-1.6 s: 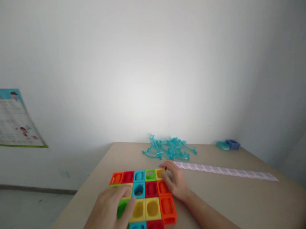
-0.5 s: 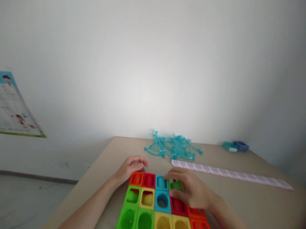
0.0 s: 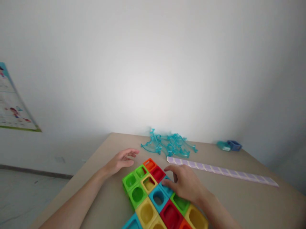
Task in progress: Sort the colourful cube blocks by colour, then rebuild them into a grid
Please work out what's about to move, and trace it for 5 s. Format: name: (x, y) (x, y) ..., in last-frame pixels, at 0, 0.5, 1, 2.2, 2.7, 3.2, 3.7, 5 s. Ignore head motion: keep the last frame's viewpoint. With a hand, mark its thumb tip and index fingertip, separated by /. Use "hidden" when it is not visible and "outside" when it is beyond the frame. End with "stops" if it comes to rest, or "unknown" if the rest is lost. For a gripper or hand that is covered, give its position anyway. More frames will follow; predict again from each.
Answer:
orange cube block: (149, 164) (151, 164) (138, 166) hidden hidden hidden (136, 170) (136, 170)
red cube block: (158, 174) (158, 174) (147, 174) (129, 164) (133, 165) (146, 170) stops
blue cube block: (167, 186) (167, 187) (159, 182) (139, 164) (142, 166) (156, 173) stops
green cube block: (181, 202) (179, 203) (171, 193) (149, 163) (153, 167) (166, 174) stops
yellow cube block: (197, 218) (195, 224) (187, 206) (160, 162) (164, 169) stops
green cube block: (141, 172) (141, 171) (129, 179) (113, 179) (118, 180) (124, 182) (132, 185) (132, 185)
yellow cube block: (149, 183) (149, 183) (140, 186) (126, 176) (127, 178) (143, 186) stops
blue cube block: (159, 198) (157, 197) (152, 197) (138, 175) (139, 179) (157, 190) stops
red cube block: (171, 215) (168, 217) (166, 210) (150, 175) (150, 178) (170, 196) stops
orange cube block: (185, 225) outside (184, 225) hidden hidden (165, 182) (165, 182) hidden
green cube block: (131, 182) (131, 179) (119, 193) (108, 195) (108, 193) (124, 205) stops
green cube block: (138, 195) (136, 193) (130, 204) (122, 195) (122, 196) (139, 209) stops
yellow cube block: (146, 213) (144, 211) (143, 218) (138, 193) (136, 196) (155, 213) stops
yellow cube block: (158, 225) outside outside (152, 196) (150, 198) (172, 217) stops
orange cube block: (186, 224) outside outside (165, 199) hidden hidden hidden (187, 222)
blue cube block: (133, 223) (129, 227) outside (134, 221) (133, 225) (132, 224) outside (146, 163)
red cube block: hidden hidden hidden outside (153, 228) outside outside (158, 166)
left hand: (134, 163)/(139, 154) (136, 174)/(144, 163) (139, 167)/(140, 164) (129, 157)/(130, 163) (136, 159)/(135, 165) (140, 185)/(144, 164) (135, 223)/(155, 183) (147, 169)/(151, 159)
right hand: (163, 181)/(164, 170) (166, 173)/(162, 167) (170, 185)/(166, 184) (155, 228)/(147, 191) outside/(144, 208) outside/(141, 225) (146, 225)/(147, 225) (154, 172)/(153, 155)

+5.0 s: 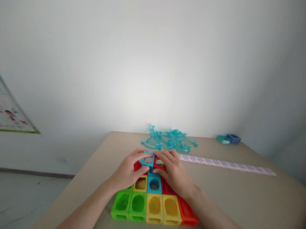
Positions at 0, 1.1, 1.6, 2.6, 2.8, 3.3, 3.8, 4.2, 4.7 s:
orange cube block: (137, 167) (137, 167) (137, 167) (137, 167) (137, 167) (137, 167) (137, 167) (138, 166) (142, 171)
red cube block: (137, 166) (137, 166) (137, 166) (137, 166) (137, 166) (147, 169) (147, 166) (150, 161) (151, 163)
blue cube block: (148, 159) (126, 168) (122, 178) stops
red cube block: (160, 162) (129, 155) (127, 158) (128, 157) (128, 152) (137, 154) (133, 154) (133, 150) (138, 158)
left hand: (149, 165)/(152, 155) (127, 152)/(130, 149) (132, 154)/(129, 163) (131, 163)/(125, 160) (134, 155)/(125, 156) (139, 157)/(135, 157) (137, 151)/(131, 155) (134, 149)/(132, 149) (139, 155)/(137, 155)
right hand: (155, 168)/(154, 152) (162, 167)/(160, 165) (163, 165)/(161, 167) (162, 165)/(161, 166) (161, 167)/(159, 166) (146, 173)/(150, 170) (148, 174)/(151, 171) (152, 168)/(161, 170) (151, 171)/(158, 173)

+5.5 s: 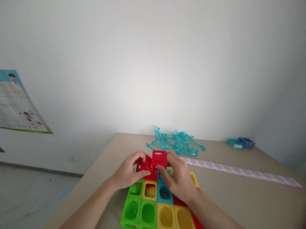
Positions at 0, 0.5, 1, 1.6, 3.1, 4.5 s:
red cube block: (159, 160) (156, 162) (160, 158) (156, 162) (157, 161) (159, 167)
red cube block: (144, 165) (141, 155) (146, 156) (142, 163) (142, 162) (145, 163)
left hand: (150, 172)/(143, 165) (143, 155)/(142, 147) (145, 159)/(143, 141) (150, 173)/(148, 149) (152, 173)/(145, 159) (154, 175)/(154, 162)
right hand: (160, 164)/(162, 168) (159, 168)/(167, 174) (160, 163)/(162, 167) (158, 170)/(157, 168) (156, 169)/(154, 167) (171, 180)/(169, 171)

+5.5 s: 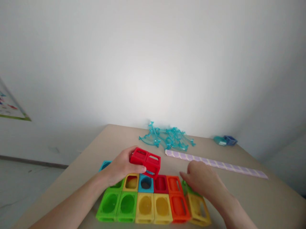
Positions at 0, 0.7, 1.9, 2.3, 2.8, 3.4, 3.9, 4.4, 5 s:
red cube block: (153, 164) (149, 159) (152, 160) (154, 160) (154, 172) (143, 147) (145, 149) (147, 151) (151, 158)
yellow cube block: (198, 209) (194, 215) stops
red cube block: (161, 184) (160, 186) (169, 161) (169, 161) (171, 178) (159, 146) (160, 148) (162, 150) (166, 161)
red cube block: (139, 158) (136, 154) (136, 155) (138, 158) (137, 168) (127, 148) (129, 149) (131, 150) (135, 157)
long lilac patterned strip: (214, 163) (214, 163) (214, 163) (214, 163) (214, 163) (214, 163) (196, 167) (153, 151) (139, 147)
left hand: (146, 170)/(145, 157) (145, 164)/(145, 153) (146, 169)/(143, 154) (145, 171)/(145, 150) (143, 185)/(145, 162) (140, 158)/(134, 145) (141, 159)/(136, 146) (142, 161)/(138, 147) (144, 170)/(141, 153)
right hand: (183, 170)/(189, 176) (158, 187)/(161, 187) (167, 168)/(161, 161) (166, 166)/(169, 159) (159, 186)/(158, 164) (196, 156)/(190, 148) (187, 164)/(180, 157) (188, 160)/(185, 153) (173, 156)/(169, 153)

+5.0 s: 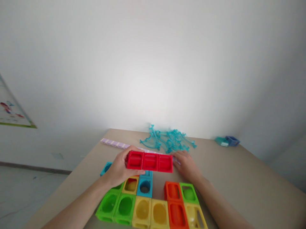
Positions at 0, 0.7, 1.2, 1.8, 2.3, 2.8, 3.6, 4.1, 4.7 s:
orange cube block: (134, 172) (134, 172) (134, 172) (134, 172) (134, 172) (135, 168) (138, 164) (147, 168) (145, 174)
red cube block: (150, 162) (154, 170) (155, 170) (204, 157) (210, 160) (217, 164) stops
red cube block: (165, 163) (169, 173) (170, 174) (210, 170) (233, 167) (229, 166) stops
orange cube block: (173, 191) (173, 191) (173, 191) (173, 191) (173, 191) (173, 191) (165, 179) (166, 171) (161, 176)
red cube block: (135, 160) (139, 167) (139, 168) (192, 155) (203, 161) stops
left hand: (145, 174)/(141, 157) (147, 182)/(147, 162) (147, 183)/(147, 162) (148, 179)/(151, 158) (143, 165)/(146, 158) (139, 167)/(138, 168) (144, 172)/(135, 169) (146, 177)/(144, 170) (148, 182)/(150, 167)
right hand: (173, 159)/(170, 156) (162, 182)/(160, 162) (166, 180)/(160, 162) (209, 158)/(201, 150) (213, 159)/(205, 148) (175, 174)/(166, 174) (163, 186)/(169, 187) (168, 173)/(167, 169) (161, 175)/(158, 167)

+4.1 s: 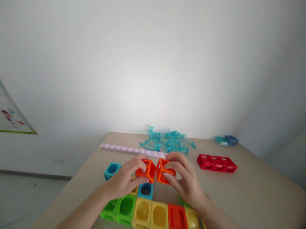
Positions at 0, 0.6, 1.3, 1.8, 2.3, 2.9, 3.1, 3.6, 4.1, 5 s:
orange cube block: (146, 170) (145, 176) (146, 178) (147, 176) (146, 176) (144, 182) (144, 185) (146, 192) (145, 193) (142, 189)
orange cube block: (165, 172) (160, 177) (170, 164) (164, 166) (170, 158) (161, 178) (162, 180) (166, 187) (164, 187) (160, 182)
orange cube block: (177, 218) (177, 218) (177, 218) (177, 218) (177, 218) (177, 218) (177, 218) (178, 216) (177, 216) (176, 183)
left hand: (146, 179)/(144, 172) (148, 184)/(150, 169) (144, 186)/(151, 170) (145, 184)/(149, 169) (146, 183)/(150, 169) (151, 193)/(149, 171) (151, 195)/(150, 175) (153, 201)/(154, 181) (151, 203)/(152, 181) (150, 197)/(152, 177)
right hand: (167, 174)/(166, 170) (161, 176)/(158, 169) (174, 161)/(167, 150) (166, 162)/(158, 156) (177, 155)/(169, 149) (168, 176)/(160, 167) (181, 200)/(172, 181) (184, 226)/(170, 205) (182, 226)/(177, 225) (180, 179)/(172, 187)

